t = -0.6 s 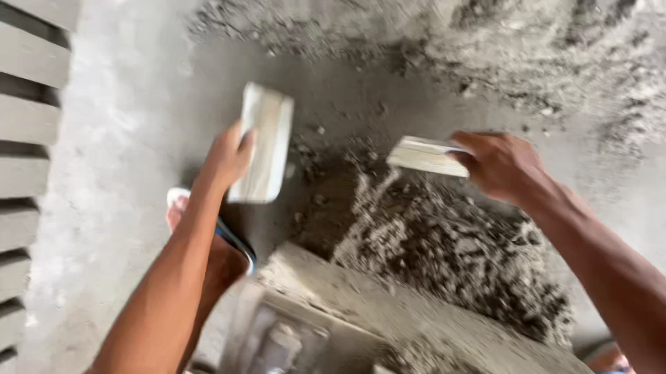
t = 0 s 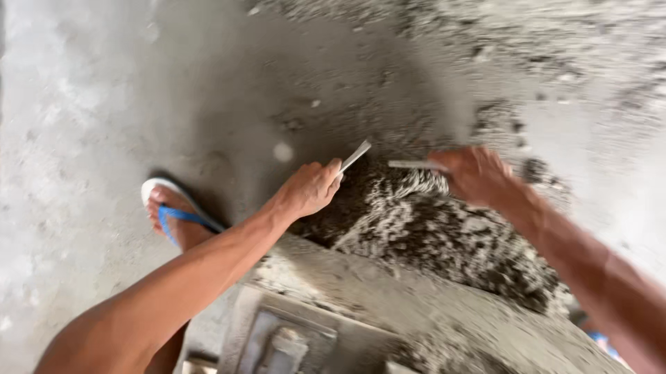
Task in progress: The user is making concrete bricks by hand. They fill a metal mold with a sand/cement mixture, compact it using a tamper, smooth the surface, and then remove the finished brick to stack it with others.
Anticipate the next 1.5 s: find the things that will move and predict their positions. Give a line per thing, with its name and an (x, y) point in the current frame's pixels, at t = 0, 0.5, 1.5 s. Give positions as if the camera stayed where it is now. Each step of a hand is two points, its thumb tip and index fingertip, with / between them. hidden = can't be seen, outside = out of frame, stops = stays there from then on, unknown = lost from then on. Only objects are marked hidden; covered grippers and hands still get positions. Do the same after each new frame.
flat white rectangular scraper: (352, 159) (371, 46) (395, 190)
flat white rectangular scraper: (418, 165) (559, 108) (542, 248)
left hand: (339, 187)/(340, 179) (358, 80)/(348, 82) (385, 201)/(375, 185)
right hand: (440, 181)/(422, 169) (587, 164)/(570, 147) (548, 273)/(546, 268)

